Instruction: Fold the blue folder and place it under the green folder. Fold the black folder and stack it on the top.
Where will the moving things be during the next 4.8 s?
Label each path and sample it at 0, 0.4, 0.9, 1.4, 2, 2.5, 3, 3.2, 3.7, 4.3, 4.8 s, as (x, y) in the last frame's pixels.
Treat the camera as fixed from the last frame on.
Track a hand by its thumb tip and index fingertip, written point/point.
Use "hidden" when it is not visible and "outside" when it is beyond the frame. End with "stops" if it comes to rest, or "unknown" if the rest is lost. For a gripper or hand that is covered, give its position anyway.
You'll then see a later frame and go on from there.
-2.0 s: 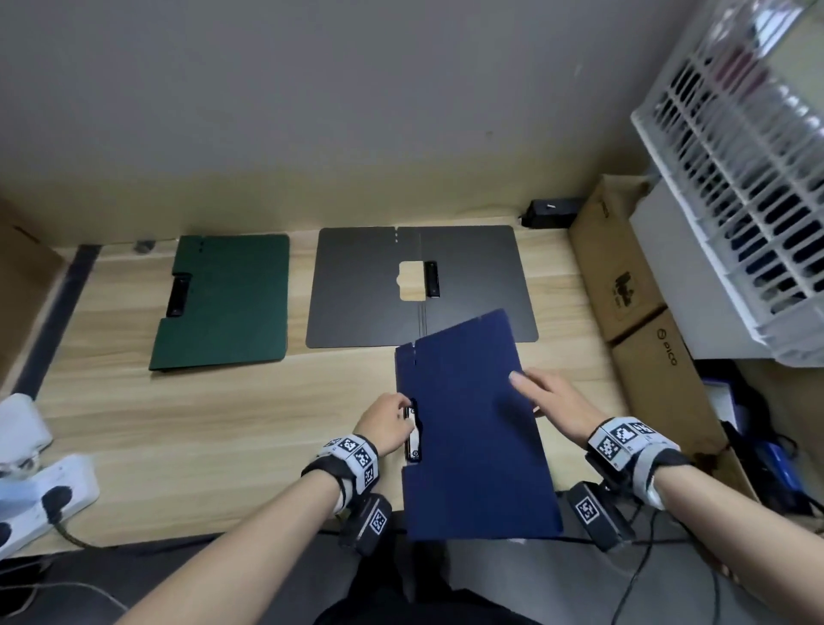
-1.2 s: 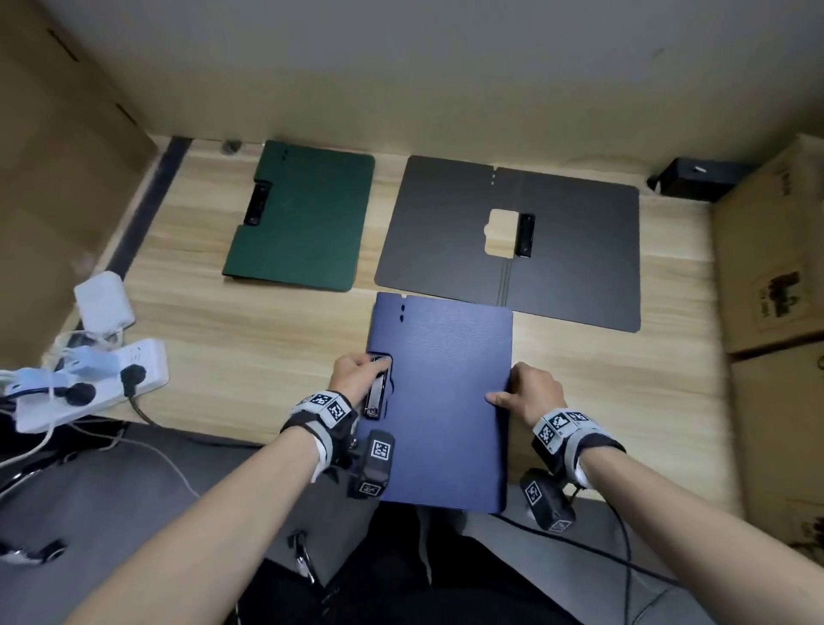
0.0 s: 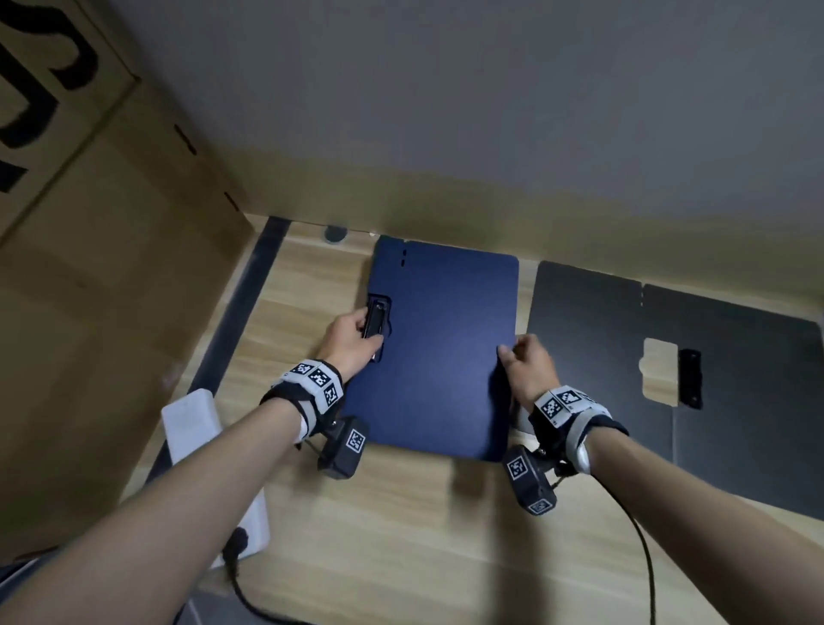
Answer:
blue folder: (438, 345) (426, 331) (436, 354) (449, 349) (449, 349) (449, 349) (449, 349) (449, 349) (449, 349) (449, 349) hidden
black folder: (672, 380) (672, 380) (672, 380) (672, 380) (672, 383) (666, 399) (615, 391) (653, 410) (650, 405) (567, 373) (436, 360)
left hand: (382, 340)/(386, 323) (379, 327)/(367, 297) (383, 342)/(371, 311) (517, 361)/(512, 327) (566, 359)/(541, 350) (555, 360)/(526, 346) (581, 342)/(575, 334) (674, 353)/(653, 352) (605, 423)/(577, 392) (531, 385)/(495, 359) (380, 365)/(343, 327)
right hand: (501, 349)/(508, 350) (464, 353)/(497, 341) (473, 382)/(503, 370) (640, 398)/(645, 383) (727, 448)/(734, 410) (724, 459)/(716, 423) (619, 454)/(615, 418) (651, 422)/(639, 405) (719, 445)/(711, 427) (622, 429)/(621, 409) (477, 388)/(496, 386)

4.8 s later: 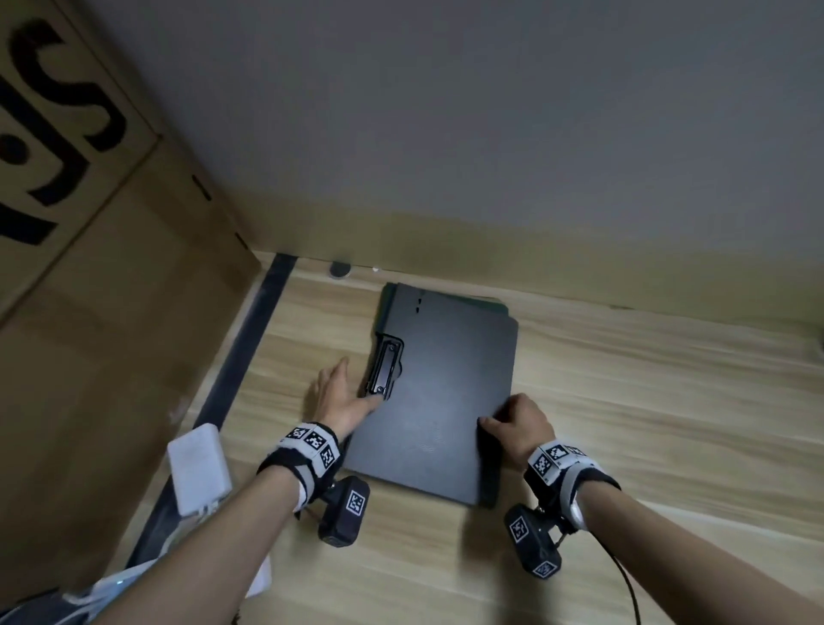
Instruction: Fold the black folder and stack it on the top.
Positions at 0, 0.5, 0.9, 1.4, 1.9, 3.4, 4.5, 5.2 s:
blue folder: hidden hidden hidden hidden (718, 337) (763, 374) (672, 402) hidden
black folder: (438, 393) (444, 404) (479, 443) (566, 469) (645, 397) (669, 416) (629, 423) (468, 385)
green-topped folder stack: (463, 300) (464, 304) (495, 331) (582, 341) (644, 295) (637, 324) (600, 345) hidden
left hand: (383, 398)/(347, 361) (398, 403)/(361, 384) (426, 447)/(415, 428) (537, 437)/(516, 428) (608, 409)/(589, 358) (619, 309)/(644, 303) (577, 448)/(553, 411) (403, 394)/(400, 364)
right hand: (478, 421)/(498, 419) (483, 421)/(496, 420) (532, 474)/(532, 437) (638, 521)/(641, 472) (746, 433)/(751, 418) outside (716, 462)/(729, 441) (506, 382)/(536, 375)

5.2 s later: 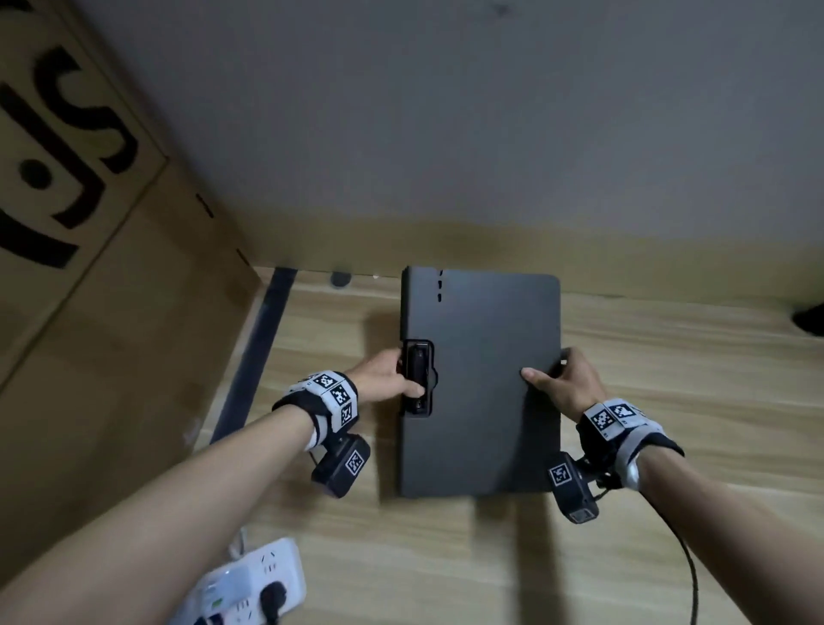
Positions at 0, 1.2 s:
black folder: (480, 380) (330, 343)
left hand: (425, 392)/(416, 364) (274, 324)/(261, 318)
right hand: (518, 372)/(545, 365) (369, 340)/(394, 339)

